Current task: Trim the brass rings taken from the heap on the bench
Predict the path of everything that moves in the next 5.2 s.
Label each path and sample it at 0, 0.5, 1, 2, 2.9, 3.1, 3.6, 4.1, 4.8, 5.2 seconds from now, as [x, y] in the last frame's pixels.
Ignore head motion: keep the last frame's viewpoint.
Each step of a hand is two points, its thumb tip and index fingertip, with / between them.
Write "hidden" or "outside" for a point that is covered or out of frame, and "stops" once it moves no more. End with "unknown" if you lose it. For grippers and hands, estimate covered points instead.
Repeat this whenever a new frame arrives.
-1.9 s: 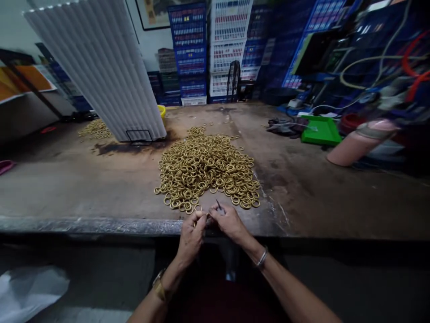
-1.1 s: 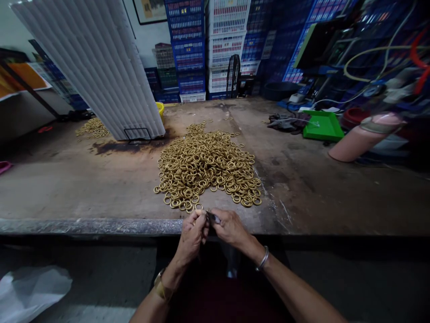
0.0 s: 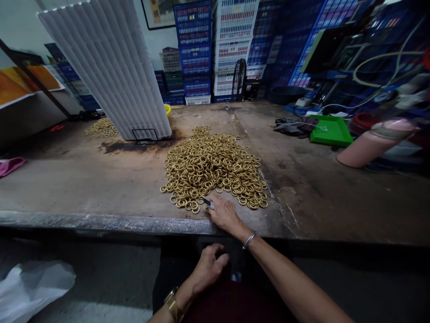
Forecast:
small trimming snips: [210, 204] [225, 207] [225, 211] [219, 212] [215, 195] [226, 201] [229, 208] [228, 206] [225, 213] [220, 218]
brass ring: [207, 210] [217, 221] [216, 218] [215, 219] hidden hidden hidden hidden hidden hidden
brass ring: hidden hidden hidden hidden hidden [217, 206] [218, 218] [215, 214] [214, 214] [212, 217]
right hand: [212, 207]/[210, 204] [217, 216]/[218, 218] [217, 215]/[219, 221] [223, 216]/[220, 213] [214, 199]/[213, 199] [221, 203]/[219, 205] [219, 211]/[218, 212] [217, 207]/[219, 214] [220, 214]/[217, 218] [222, 222]/[215, 223]

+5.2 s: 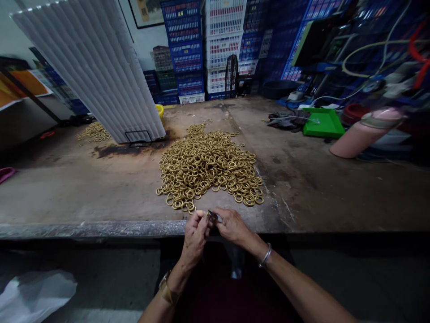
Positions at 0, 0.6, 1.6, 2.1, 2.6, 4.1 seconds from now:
small trimming snips: [217, 217] [208, 189] [222, 187] [226, 187] [224, 191] [221, 197]
brass ring: hidden hidden [213, 193] [213, 192] [213, 193] [214, 206]
left hand: [207, 215]/[208, 220] [196, 214]/[200, 218] [202, 202]/[201, 209] [213, 195]/[211, 194] [215, 197]/[215, 202] [212, 200]/[210, 209]
right hand: [218, 221]/[212, 223] [208, 193]/[204, 186] [214, 188]/[214, 192] [213, 189]/[216, 194] [214, 192]/[216, 196] [225, 202]/[218, 199]

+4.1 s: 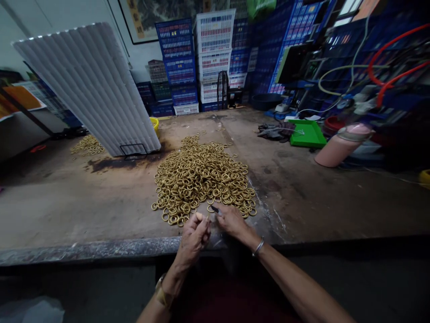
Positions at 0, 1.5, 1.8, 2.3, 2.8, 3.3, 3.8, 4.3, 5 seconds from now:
small trimming snips: [216, 210] [221, 204] [219, 207] [220, 206] [212, 219] [224, 189] [226, 178] [217, 202] [215, 210]
left hand: [207, 217]/[205, 225] [212, 218]/[212, 220] [207, 214]/[207, 223] [205, 216]/[205, 223] [203, 215]/[202, 222] [198, 215]/[199, 222] [197, 214]/[199, 219] [202, 210]/[202, 209] [204, 215]/[204, 224]
right hand: [220, 215]/[213, 212] [211, 210]/[214, 214] [208, 212]/[212, 215] [209, 210]/[212, 216] [214, 223]/[209, 225] [225, 193]/[222, 190] [226, 180]/[226, 178] [208, 204]/[208, 204] [207, 213]/[208, 218]

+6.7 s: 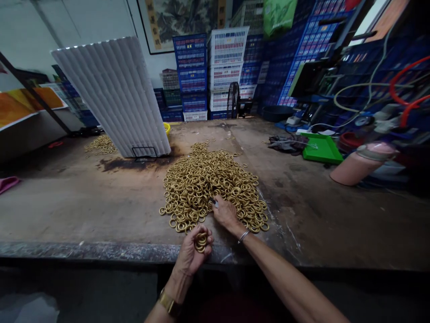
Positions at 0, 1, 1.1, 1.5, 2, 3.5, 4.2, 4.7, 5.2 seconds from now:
small trimming snips: [215, 203] [223, 220] [224, 220] [222, 220] [226, 219] [218, 209] [225, 218] [224, 221] [222, 230]
left hand: [202, 225]/[204, 229] [209, 224]/[210, 228] [211, 225]/[211, 229] [211, 226]/[213, 231] [211, 228]/[213, 233] [203, 227]/[205, 233] [207, 224]/[209, 227] [213, 227]/[214, 235] [211, 226]/[212, 236]
right hand: [215, 205]/[214, 203] [213, 223]/[215, 225] [214, 223]/[215, 223] [213, 222]/[214, 227] [217, 223]/[216, 227] [220, 211]/[222, 206] [216, 221]/[217, 220] [215, 223]/[218, 226] [219, 230]/[218, 234]

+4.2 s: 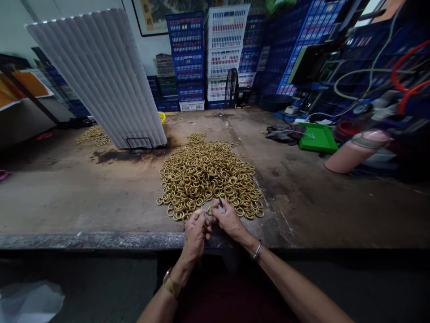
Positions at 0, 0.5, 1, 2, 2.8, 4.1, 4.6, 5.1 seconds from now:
small trimming snips: [222, 206] [221, 209] [219, 217] [210, 195] [220, 209] [220, 217] [219, 210] [216, 176]
brass ring: hidden hidden hidden hidden [208, 216] [211, 215] [213, 229] hidden
left hand: [205, 213]/[206, 215] [210, 215]/[211, 222] [208, 214]/[209, 224] [197, 215]/[201, 216] [207, 214]/[209, 217] [207, 215]/[207, 222] [213, 231]/[211, 240] unknown
right hand: [213, 209]/[214, 209] [212, 211]/[215, 214] [216, 217]/[215, 221] [212, 199]/[210, 196] [210, 213]/[213, 218] [215, 217]/[213, 222] [221, 213]/[215, 213] [215, 178]/[215, 172]

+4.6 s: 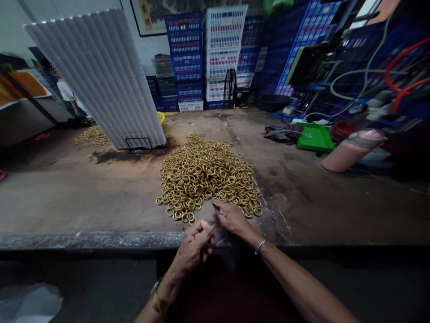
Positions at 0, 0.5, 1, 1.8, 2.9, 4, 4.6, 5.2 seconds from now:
small trimming snips: [218, 209] [215, 175] [216, 175] [224, 204] [225, 205] [217, 214] [213, 213] [218, 205]
right hand: [219, 211]/[214, 212] [213, 177]/[214, 172] [215, 176]/[215, 173] [216, 206]/[214, 207] [216, 206]/[215, 209] [216, 215]/[213, 217] [217, 215]/[213, 215] [209, 209]/[209, 215]

